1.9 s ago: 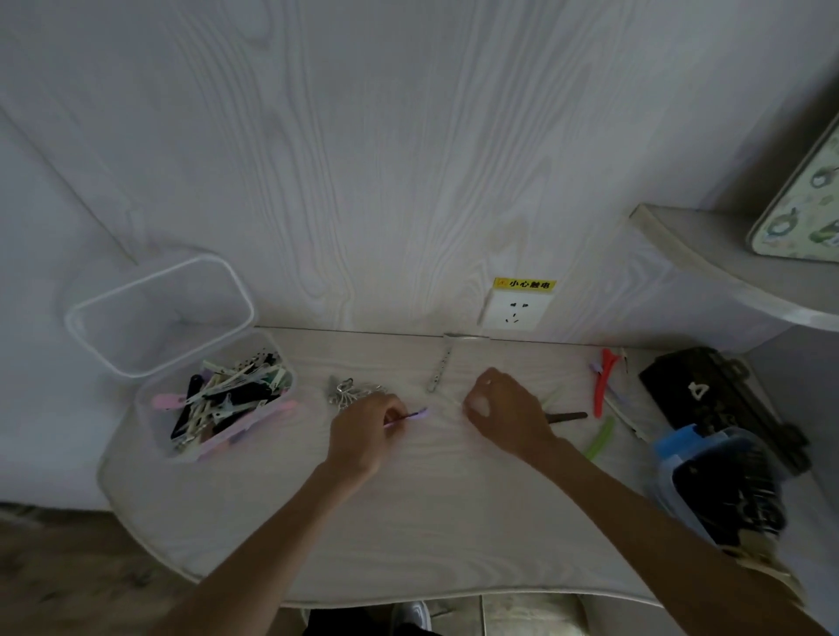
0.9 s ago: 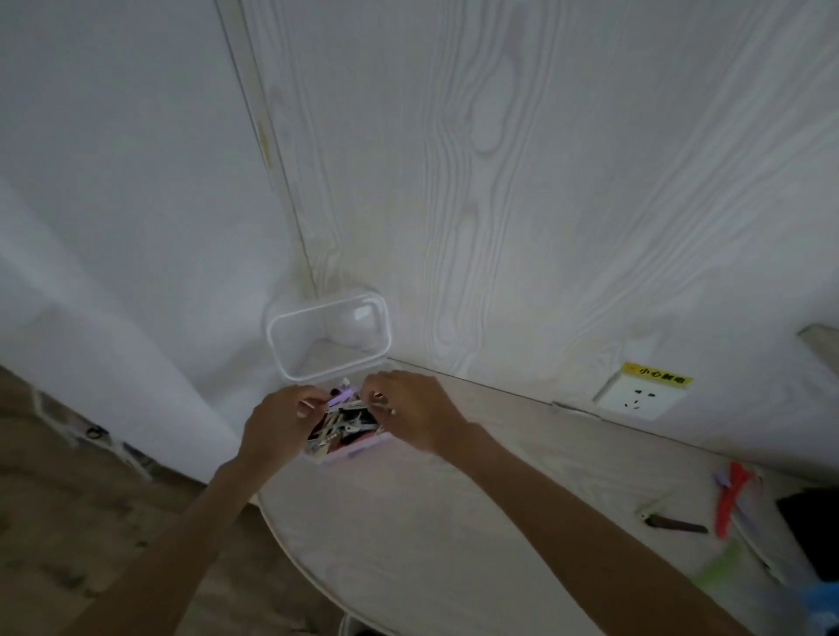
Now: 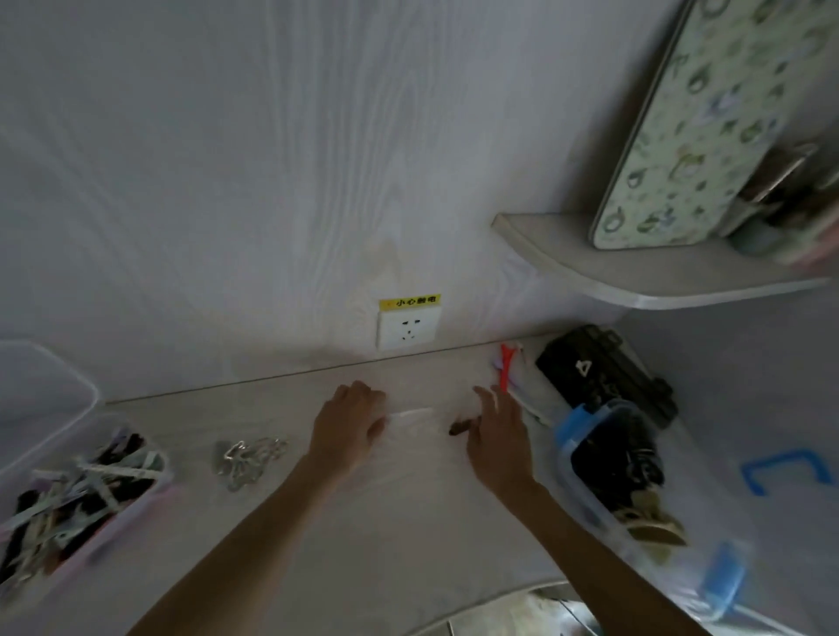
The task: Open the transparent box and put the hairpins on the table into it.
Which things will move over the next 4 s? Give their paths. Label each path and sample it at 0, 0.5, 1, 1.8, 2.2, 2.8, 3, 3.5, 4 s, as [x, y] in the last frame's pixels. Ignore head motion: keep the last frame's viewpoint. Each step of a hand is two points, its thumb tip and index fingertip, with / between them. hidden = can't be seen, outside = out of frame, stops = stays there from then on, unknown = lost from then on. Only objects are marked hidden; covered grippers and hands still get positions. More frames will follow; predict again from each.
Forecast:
green hair clip bunch: [471, 438] [433, 439] [421, 448] [145, 491] [49, 509] [58, 501] stops
dark brown hair clip: [460, 426] [457, 409] [426, 439] [263, 542] [263, 542] [113, 506] [65, 511] hidden hidden
left hand: [383, 414]/[383, 396] [457, 424]/[430, 386] [411, 454]/[408, 425] [131, 515]/[136, 489] [30, 546]/[12, 493] [25, 512]/[46, 484] [27, 581]/[40, 539] [128, 436]/[107, 446] [423, 415]/[435, 391]
right hand: [472, 423]/[477, 385] [452, 438]/[474, 390] [435, 449]/[430, 420] [174, 479]/[162, 467] [127, 474]/[109, 452] [126, 496]/[123, 493] [93, 482]/[77, 484] [245, 420]/[222, 421] [486, 380]/[528, 356]

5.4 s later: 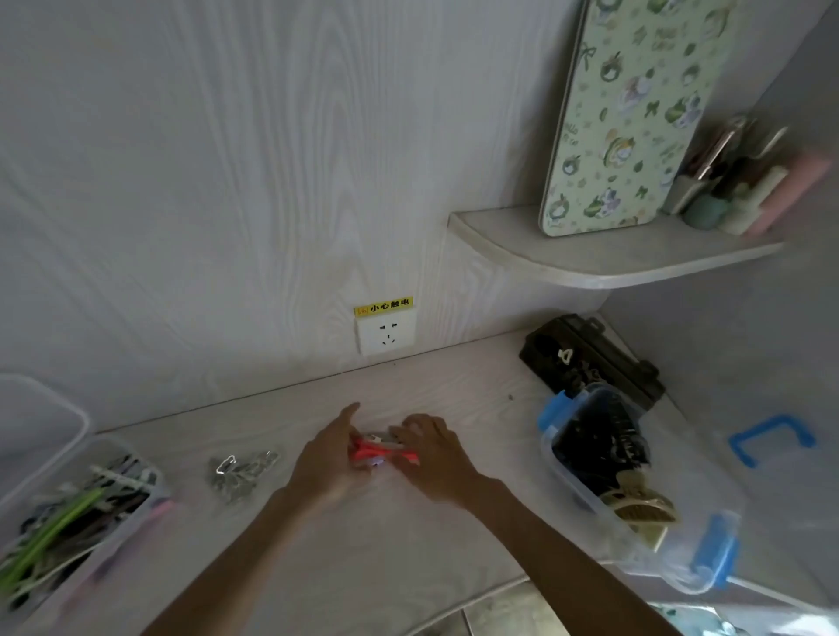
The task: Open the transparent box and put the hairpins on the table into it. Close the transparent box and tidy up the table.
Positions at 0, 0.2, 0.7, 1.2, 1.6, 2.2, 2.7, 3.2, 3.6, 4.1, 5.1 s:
red hair clip bunch: [383, 452] [380, 456] [371, 473] [41, 529] [50, 538] stops
silver butterfly claw clip: [241, 472] [241, 472] [241, 472] [241, 472] [241, 472] [241, 472] [279, 482] [637, 451] [493, 477] stops
clear box with blue latches: [632, 485] [632, 485] [632, 485] [632, 485] [632, 485] [632, 485] [632, 485] [632, 485] [625, 485] [451, 440] [383, 436]
left hand: [386, 466]/[364, 405] [381, 466]/[378, 430] [365, 480]/[361, 454] [27, 554]/[14, 515] outside [151, 511]/[163, 498] [278, 465]/[281, 473] [590, 427]/[602, 419] [570, 430]/[566, 393] [387, 413]/[369, 445] [744, 404]/[767, 351]
right hand: [393, 456]/[392, 423] [398, 479]/[391, 435] [382, 470]/[377, 463] [78, 511]/[64, 502] [51, 551]/[81, 489] [280, 457]/[260, 417] [291, 492]/[286, 469] [606, 446]/[605, 419] [692, 515]/[733, 483] [530, 418]/[525, 371] [667, 464]/[631, 435]

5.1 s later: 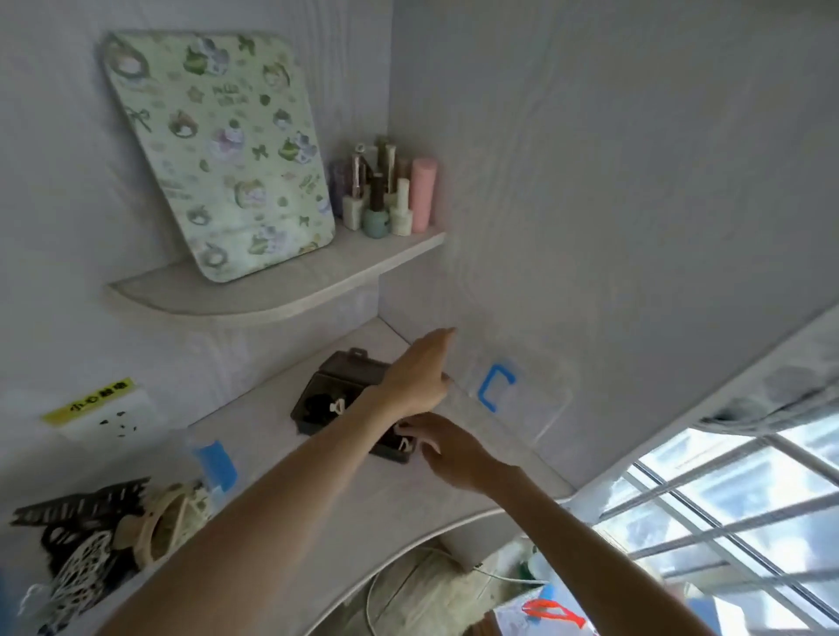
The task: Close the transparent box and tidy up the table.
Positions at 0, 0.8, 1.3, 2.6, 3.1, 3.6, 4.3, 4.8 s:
clear box with blue latches: [111, 544] [111, 544] [111, 544] [111, 546] outside outside outside outside
clear lid with blue handle: [502, 388] [346, 403] [82, 525] [117, 524] outside outside stops
left hand: [448, 371]/[455, 321] [307, 422]/[306, 420] outside outside outside outside outside outside
right hand: [425, 439]/[396, 426] [399, 411]/[402, 400] [148, 463]/[175, 420] [188, 457]/[218, 462] [56, 511]/[90, 508] [42, 508]/[76, 496] outside outside

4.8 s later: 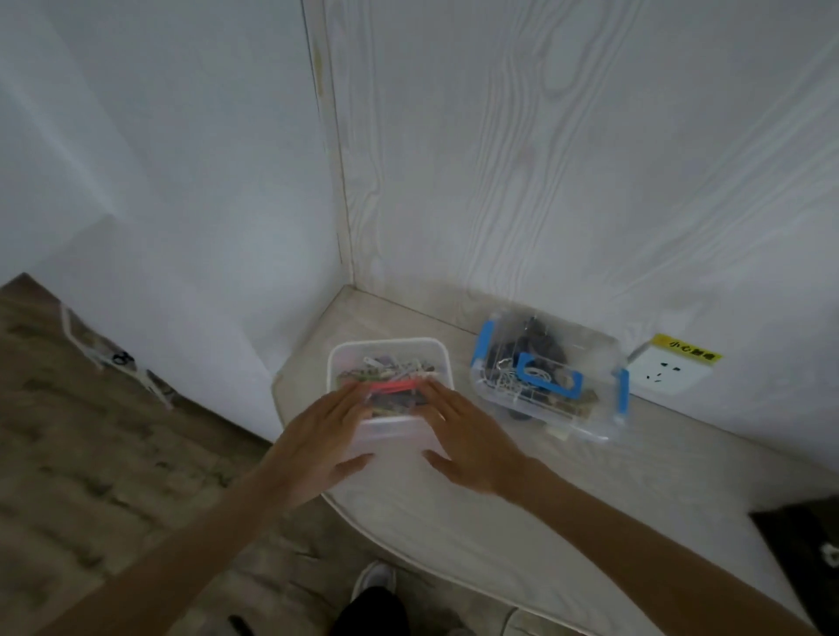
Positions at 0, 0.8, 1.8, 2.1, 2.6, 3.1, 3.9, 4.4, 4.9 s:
small transparent box: [389, 396] [389, 396] [389, 396] [389, 389] [472, 329] [570, 346] [566, 353] stops
clear lid with white rim: [389, 379] [390, 377] [390, 376] [389, 378] [470, 315] [571, 336] stops
dark hinged case: [802, 557] [802, 557] [802, 557] [802, 557] [802, 557] [802, 557] [799, 577] [681, 562] [712, 576]
left hand: [372, 450]/[370, 404] [364, 433]/[375, 379] [376, 424]/[377, 385] [342, 387]/[326, 395] [410, 319]/[409, 325] [517, 322]/[512, 348] [828, 509]/[796, 470] [723, 490]/[687, 504] outside/[829, 527]
right hand: [422, 448]/[415, 400] [414, 426]/[412, 374] [424, 433]/[412, 382] [419, 399]/[437, 365] [544, 324]/[556, 310] [637, 361]/[645, 345] outside outside outside

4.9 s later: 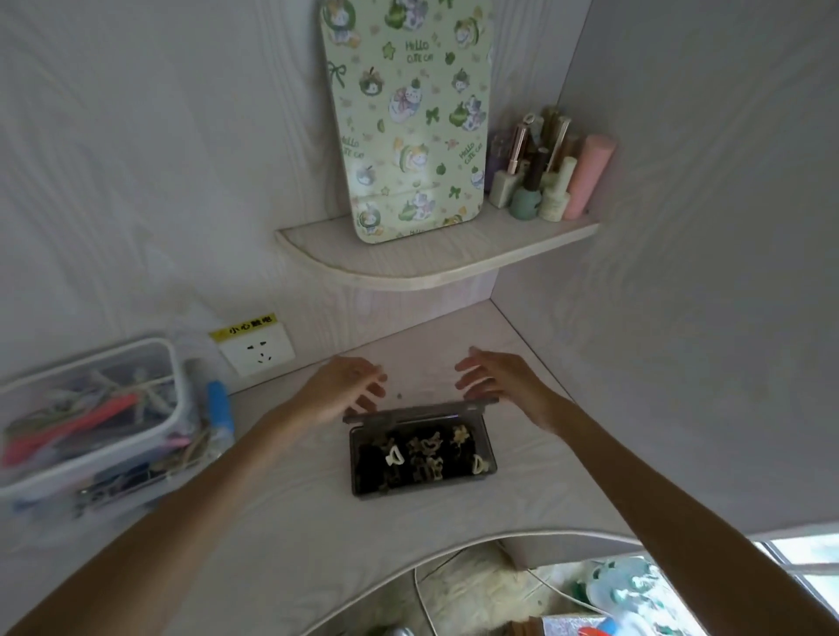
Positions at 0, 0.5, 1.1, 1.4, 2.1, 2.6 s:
dark hinged case: [419, 449] [417, 441] [416, 421] [395, 411] [27, 379] [49, 375]
left hand: [385, 364]/[390, 383] [404, 475]/[407, 415] [377, 435]/[326, 410] [332, 426]/[330, 428] outside outside
right hand: [466, 355]/[453, 375] [444, 481]/[429, 416] [454, 414]/[481, 396] [450, 406]/[458, 421] [133, 329]/[158, 353] [131, 340]/[166, 355]

